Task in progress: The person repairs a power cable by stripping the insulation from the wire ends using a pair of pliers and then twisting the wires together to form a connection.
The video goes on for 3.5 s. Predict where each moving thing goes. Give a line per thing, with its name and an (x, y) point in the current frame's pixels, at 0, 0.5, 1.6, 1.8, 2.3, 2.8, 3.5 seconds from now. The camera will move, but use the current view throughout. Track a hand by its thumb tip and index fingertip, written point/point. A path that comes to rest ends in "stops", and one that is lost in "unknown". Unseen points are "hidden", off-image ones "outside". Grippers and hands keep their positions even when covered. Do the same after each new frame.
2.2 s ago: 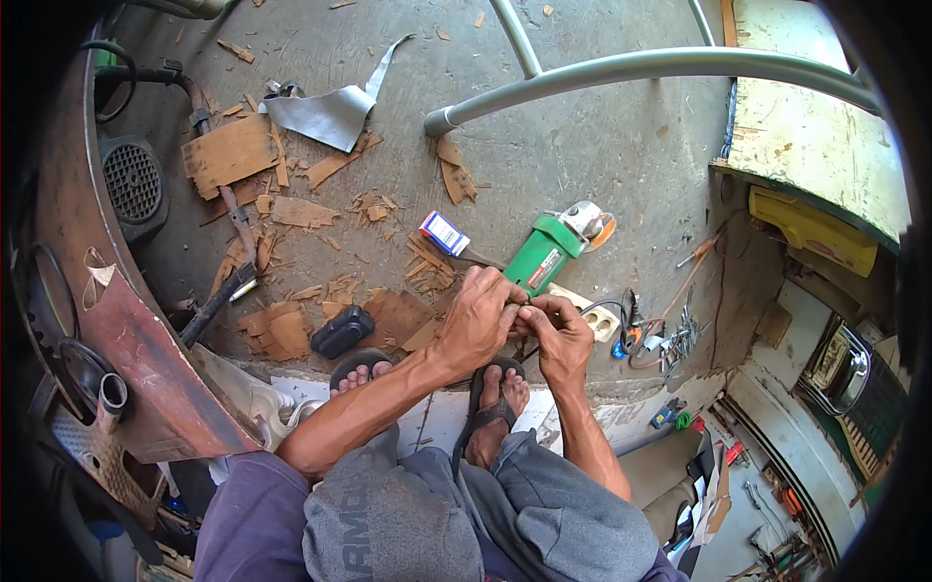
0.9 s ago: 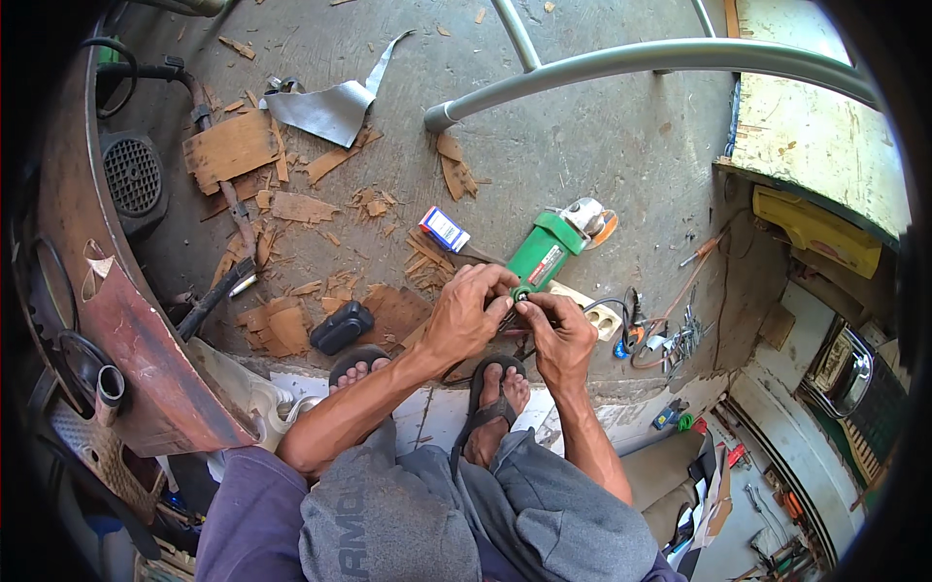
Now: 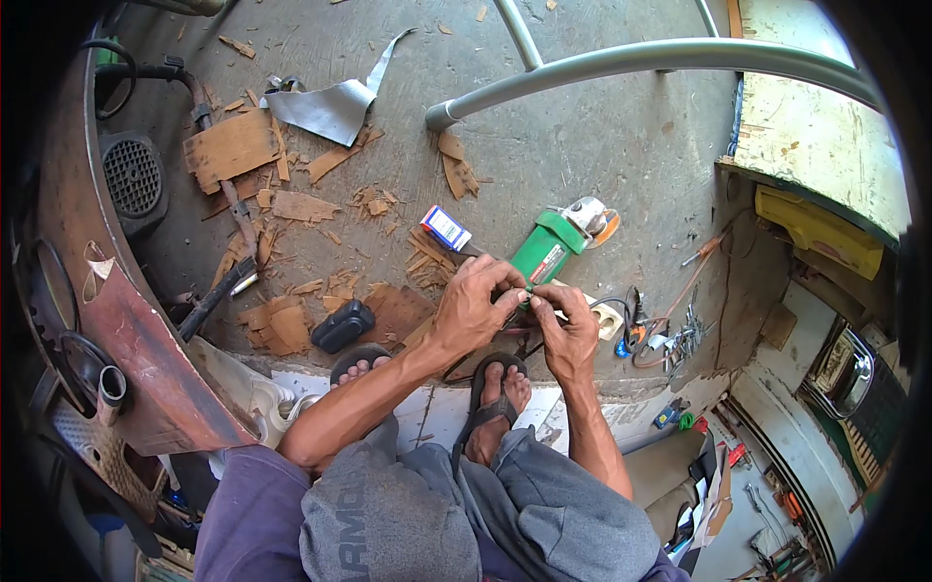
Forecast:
left hand: (520, 295)/(515, 281) (522, 294)/(515, 281) (523, 297)/(503, 286) (521, 299)/(501, 288) (511, 293)/(491, 285) stops
right hand: (537, 303)/(540, 292) (535, 300)/(538, 293) (531, 296)/(533, 295) (534, 301)/(531, 298) (532, 299)/(525, 290) (526, 322)/(521, 295) (520, 330)/(515, 294)

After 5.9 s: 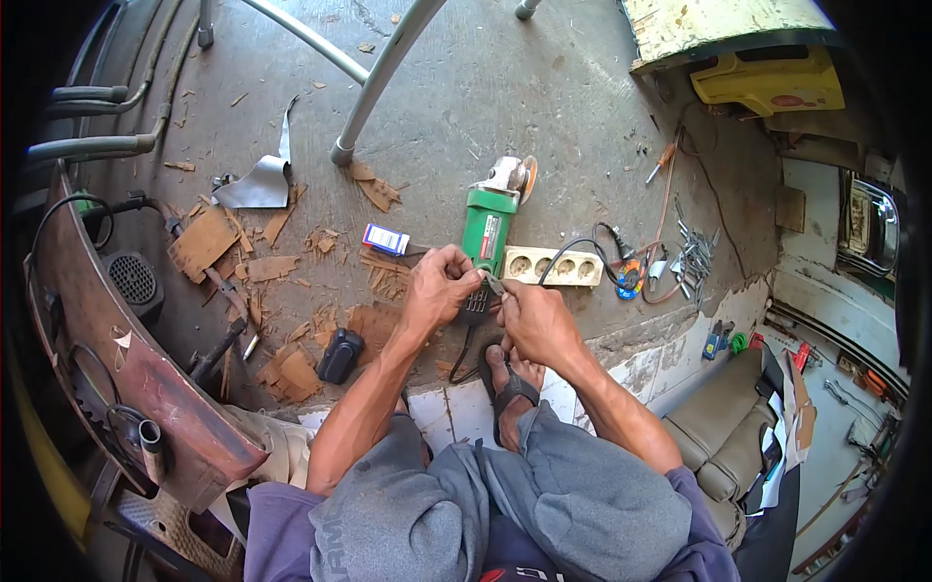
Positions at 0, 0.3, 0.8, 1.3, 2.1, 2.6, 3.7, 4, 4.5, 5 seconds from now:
small black-handled pliers: (498, 288) (509, 284) (495, 281) (499, 280) hidden hidden (567, 330) (580, 320) stops
left hand: (481, 274)/(463, 277) (484, 274)/(467, 273) (469, 269)/(459, 271) (480, 272)/(464, 271) (478, 269)/(464, 268) (476, 271)/(462, 268) (463, 262)/(450, 260) (467, 262)/(455, 262) stops
right hand: (507, 297)/(501, 304) (526, 295)/(516, 288) (508, 294)/(513, 298) (510, 292)/(515, 296) (498, 281)/(516, 276) (501, 293)/(513, 287) (570, 311)/(571, 298) (518, 322)/(518, 313) (511, 319)/(515, 309) (488, 272)/(485, 263)

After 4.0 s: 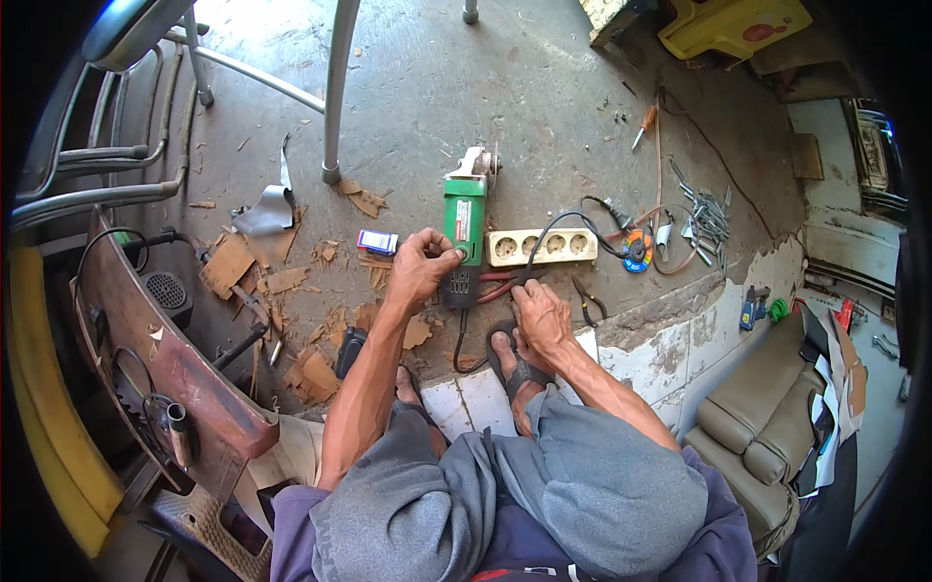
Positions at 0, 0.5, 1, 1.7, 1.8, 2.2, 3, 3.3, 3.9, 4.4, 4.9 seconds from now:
right hand: (522, 308)/(521, 299) (512, 305)/(515, 295) (475, 259)/(473, 252) (472, 256)/(470, 249) (473, 254)/(473, 247) (474, 254)/(475, 248) (483, 253)/(481, 248) (482, 253)/(478, 250) stops

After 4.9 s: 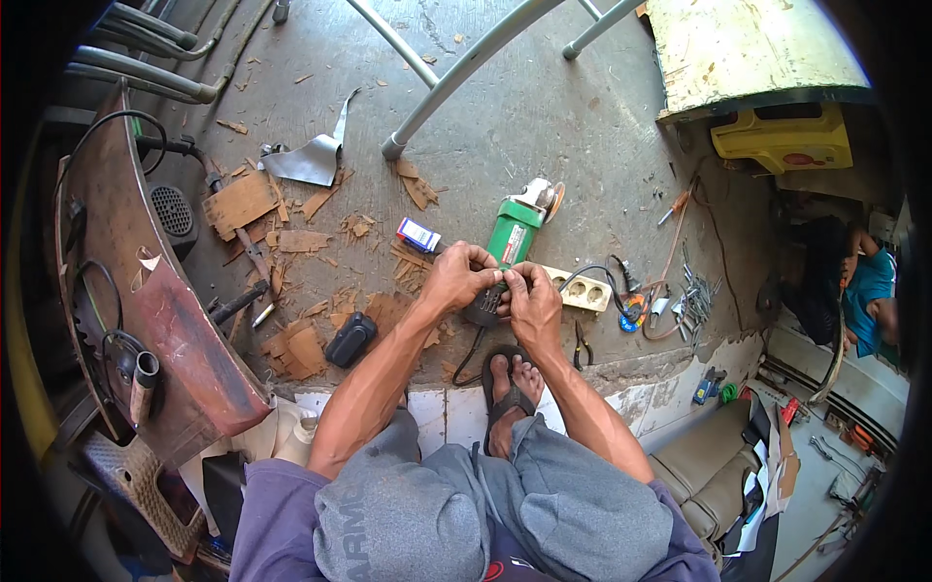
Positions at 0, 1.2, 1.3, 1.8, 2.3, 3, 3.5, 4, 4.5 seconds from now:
orange-handled screwdriver: (676, 207) (676, 207) (676, 207) (676, 207) (676, 207) (676, 207) (676, 207) (683, 211) (565, 289)
right hand: (509, 273)/(510, 277) (509, 275)/(514, 265) (510, 276)/(513, 265) (509, 272)/(516, 270) (509, 275)/(516, 268) (590, 241)/(588, 264) (665, 184)/(676, 187) (683, 195)/(698, 188) (554, 283)/(568, 260)

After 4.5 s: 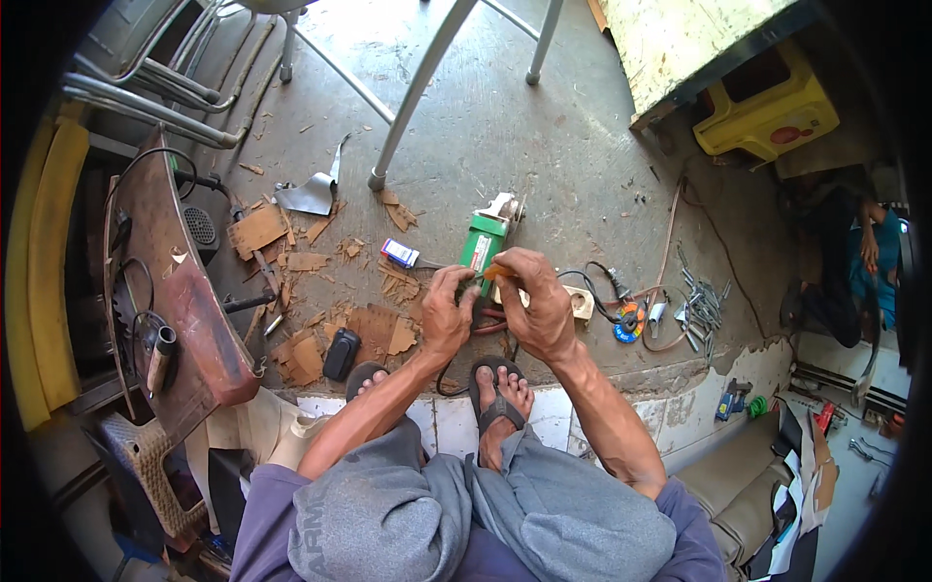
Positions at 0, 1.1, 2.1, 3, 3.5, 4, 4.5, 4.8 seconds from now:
orange-handled screwdriver: (494, 271) (414, 298) (429, 295) (438, 290) (425, 299) (426, 295) (418, 296) (430, 291)
right hand: (507, 277)/(509, 251) (478, 298)/(477, 277) (471, 287)/(473, 269) (474, 291)/(481, 273) (465, 286)/(471, 275) (488, 283)/(488, 269) (481, 279)/(487, 271) (488, 278)/(496, 275)

